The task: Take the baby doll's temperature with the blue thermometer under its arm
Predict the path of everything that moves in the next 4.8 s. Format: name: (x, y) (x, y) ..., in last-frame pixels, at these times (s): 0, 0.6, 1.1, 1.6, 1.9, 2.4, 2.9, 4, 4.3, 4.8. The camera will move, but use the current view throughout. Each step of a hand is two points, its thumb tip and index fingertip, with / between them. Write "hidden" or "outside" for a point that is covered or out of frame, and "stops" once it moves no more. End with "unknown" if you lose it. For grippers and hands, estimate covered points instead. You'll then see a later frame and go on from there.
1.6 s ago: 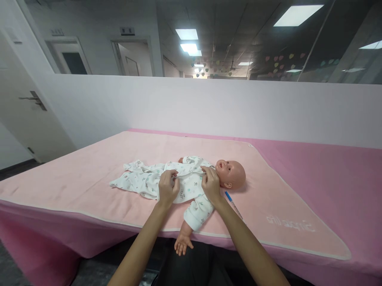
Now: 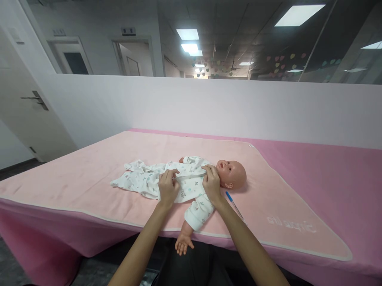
left hand: (171, 182)/(179, 174) (171, 181)/(178, 174) (171, 182)/(178, 174) (171, 182)/(178, 174) (171, 182)/(178, 174) (182, 165)/(187, 160) (208, 172)/(208, 169) (196, 161)/(198, 158) (189, 161)/(193, 157) (189, 162)/(197, 156)
right hand: (209, 176)/(200, 168) (209, 176)/(200, 168) (209, 176)/(200, 168) (209, 176)/(200, 168) (209, 176)/(200, 168) (225, 203)/(221, 195) (248, 218)/(245, 216) (206, 168)/(200, 164) (207, 171)/(202, 168) (209, 172)/(203, 170)

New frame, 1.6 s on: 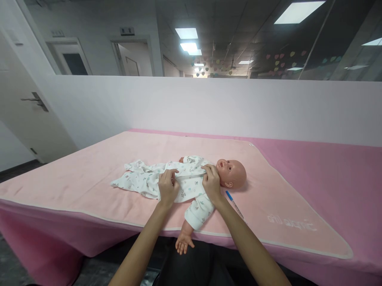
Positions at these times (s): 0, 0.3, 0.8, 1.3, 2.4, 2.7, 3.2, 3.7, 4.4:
left hand: (171, 181)/(178, 174) (171, 181)/(178, 174) (181, 164)/(187, 160) (208, 171)/(208, 169) (196, 161)/(197, 158) (189, 160)/(192, 157) (189, 162)/(197, 155) (189, 164)/(197, 159) (189, 164)/(194, 157)
right hand: (209, 175)/(200, 168) (209, 175)/(200, 168) (225, 202)/(221, 194) (249, 217)/(245, 215) (206, 168)/(200, 164) (207, 170)/(202, 167) (209, 171)/(203, 169) (230, 160)/(225, 160) (243, 165)/(236, 167)

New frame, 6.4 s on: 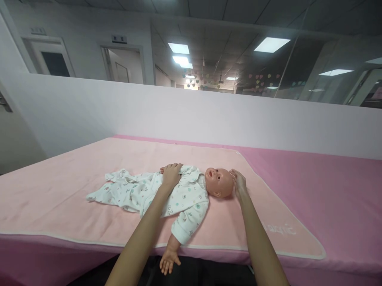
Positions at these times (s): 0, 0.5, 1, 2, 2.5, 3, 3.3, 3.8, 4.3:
blue-tipped thermometer: hidden hidden hidden hidden hidden (207, 165) (210, 178) (230, 214) (229, 214)
left hand: (178, 173)/(183, 166) (179, 172)/(183, 166) (178, 173)/(183, 166) (197, 178)/(198, 170) (187, 168)/(189, 167) (188, 167)/(189, 168) (189, 168)/(191, 170) (192, 174)/(195, 173) (192, 176)/(195, 175)
right hand: (233, 169)/(228, 170) (229, 168)/(226, 166) (229, 167)/(228, 166) (226, 169)/(221, 170) (204, 172)/(201, 174) (224, 165)/(219, 170) (233, 179)/(226, 181) (241, 219)/(239, 215) (196, 181)/(191, 173)

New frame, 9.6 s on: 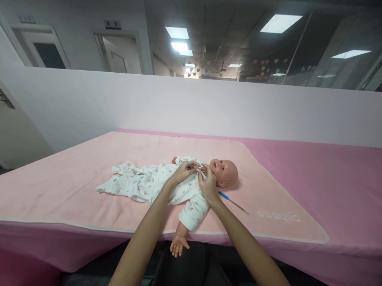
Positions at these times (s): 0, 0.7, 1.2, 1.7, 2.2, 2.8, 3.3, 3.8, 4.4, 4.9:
left hand: (198, 171)/(201, 166) (199, 168)/(200, 167) (197, 169)/(201, 169) (198, 168)/(199, 166) (186, 163)/(189, 168) (184, 179)/(187, 175) (182, 177)/(184, 177) (180, 175)/(184, 172) (185, 177)/(187, 175) (174, 181)/(175, 180)
right hand: (201, 172)/(201, 165) (200, 173)/(199, 166) (200, 172)/(198, 167) (201, 171)/(198, 166) (197, 174)/(191, 169) (191, 176)/(187, 175) (191, 174)/(189, 174) (191, 173)/(188, 173) (193, 173)/(188, 170) (187, 176)/(181, 174)

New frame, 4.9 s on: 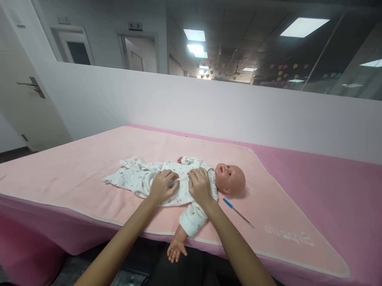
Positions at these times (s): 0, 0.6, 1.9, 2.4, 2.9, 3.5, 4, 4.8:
left hand: (178, 181)/(180, 180) (177, 184)/(178, 182) (177, 183)/(177, 182) (174, 184)/(178, 183) (171, 183)/(174, 183) (176, 183)/(178, 181) (169, 180)/(170, 181) (160, 176)/(164, 172)
right hand: (192, 177)/(186, 175) (181, 182)/(181, 183) (183, 179)/(183, 183) (183, 179)/(183, 182) (183, 179)/(183, 181) (185, 178)/(184, 181) (186, 177)/(186, 180) (192, 175)/(189, 176)

